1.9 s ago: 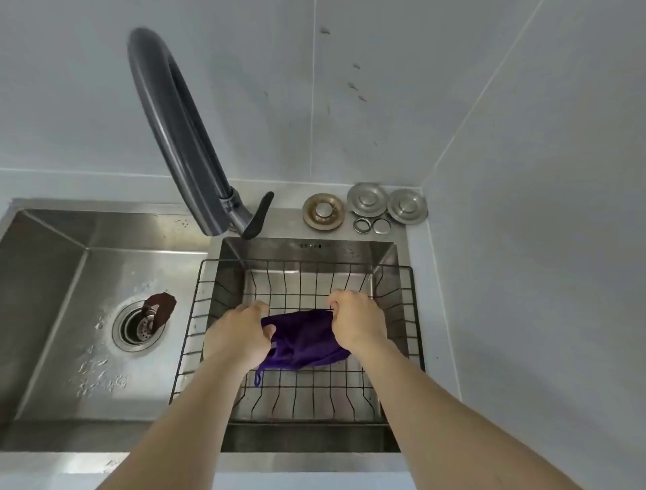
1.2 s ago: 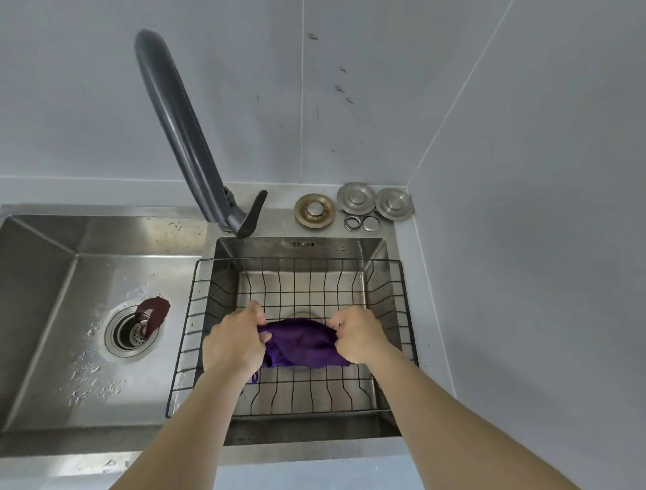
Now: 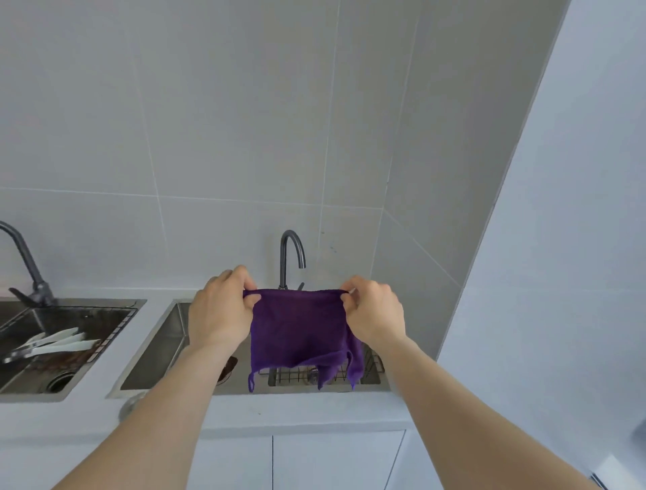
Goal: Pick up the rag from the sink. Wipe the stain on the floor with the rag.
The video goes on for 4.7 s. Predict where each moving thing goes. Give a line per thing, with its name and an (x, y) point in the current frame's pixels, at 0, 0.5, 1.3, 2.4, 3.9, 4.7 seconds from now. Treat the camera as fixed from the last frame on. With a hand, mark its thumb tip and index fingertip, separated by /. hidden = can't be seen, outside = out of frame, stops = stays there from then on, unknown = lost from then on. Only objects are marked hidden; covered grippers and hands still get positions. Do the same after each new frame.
purple rag: (302, 330) (398, 360) outside outside outside outside
left hand: (254, 290)/(250, 290) (343, 317)/(341, 317) (408, 455)/(407, 455) outside outside outside
right hand: (349, 293)/(342, 291) (449, 326)/(444, 325) (517, 454)/(505, 451) outside outside outside

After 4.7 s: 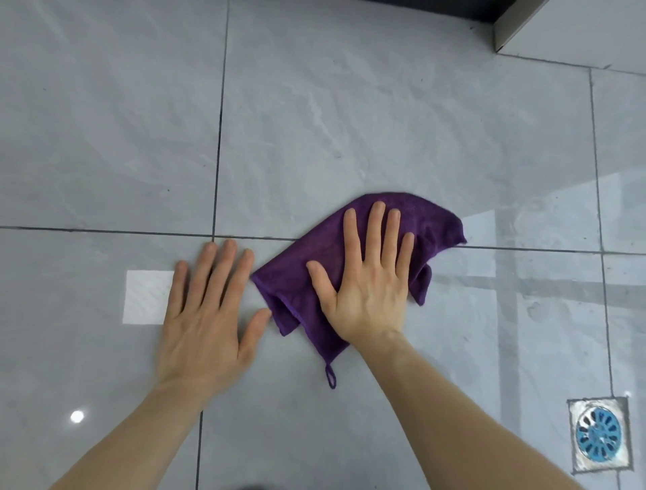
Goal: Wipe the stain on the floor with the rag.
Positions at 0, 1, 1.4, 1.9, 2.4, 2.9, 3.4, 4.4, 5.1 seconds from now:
purple rag: (353, 265) (354, 323) (373, 312) (300, 319) (304, 278) (296, 225) (356, 231) (318, 323) (329, 363)
left hand: (262, 307)/(240, 254) (260, 308)/(242, 255) (260, 307)/(243, 255) (240, 293)/(230, 246) (252, 290)/(243, 244) (250, 302)/(230, 253) (250, 301)/(231, 251) (246, 301)/(233, 249) (302, 387)/(313, 342)
right hand: (315, 258)/(356, 212) (325, 323)/(345, 278) (378, 294)/(370, 293) (301, 317)/(309, 280) (266, 299)/(273, 245) (268, 230)/(271, 189) (333, 226)/(349, 191) (301, 330)/(317, 277) (337, 372)/(325, 339)

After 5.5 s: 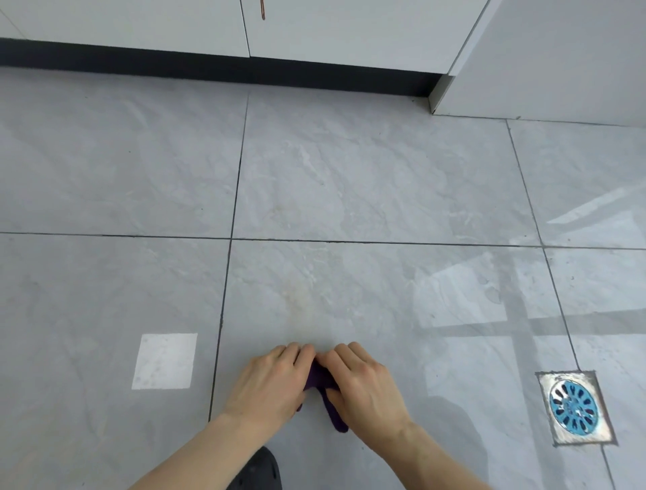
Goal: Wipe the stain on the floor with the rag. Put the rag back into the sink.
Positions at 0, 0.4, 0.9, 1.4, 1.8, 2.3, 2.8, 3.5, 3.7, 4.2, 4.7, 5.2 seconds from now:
purple rag: (320, 382) (326, 406) (333, 376) (296, 358) (285, 274) (330, 317) (330, 328) (334, 369) (348, 373) hidden hidden hidden
left hand: (286, 427)/(301, 382) (322, 418)/(321, 380) (321, 380)/(319, 375) (258, 301)/(243, 264) (249, 299)/(239, 263) (255, 302)/(240, 263) (335, 347)/(332, 275) (302, 393)/(305, 378) (313, 396)/(314, 382) unknown
right hand: (336, 389)/(320, 369) (339, 411)/(328, 384) (347, 344)/(348, 325) (270, 377)/(304, 324) (271, 281)/(284, 248) (315, 328)/(329, 291) (319, 356)/(333, 284) (351, 385)/(345, 363) (361, 385)/(354, 357) unknown

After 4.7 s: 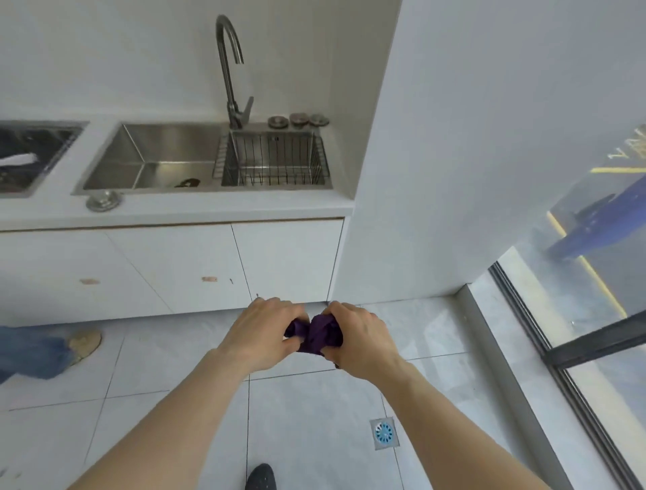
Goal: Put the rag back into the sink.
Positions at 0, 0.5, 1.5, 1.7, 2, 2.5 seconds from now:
purple rag: (316, 333) (287, 213) (250, 120) (262, 123) (267, 132) (271, 156)
left hand: (299, 334)/(306, 328) (264, 212)/(272, 207) (231, 115)/(230, 102) (242, 119)/(239, 109) (246, 132)/(246, 122) (257, 162)/(255, 150)
right hand: (327, 348)/(324, 320) (291, 228)/(294, 194) (273, 121)/(264, 110) (286, 123)/(278, 115) (290, 135)/(284, 126) (288, 166)/(289, 154)

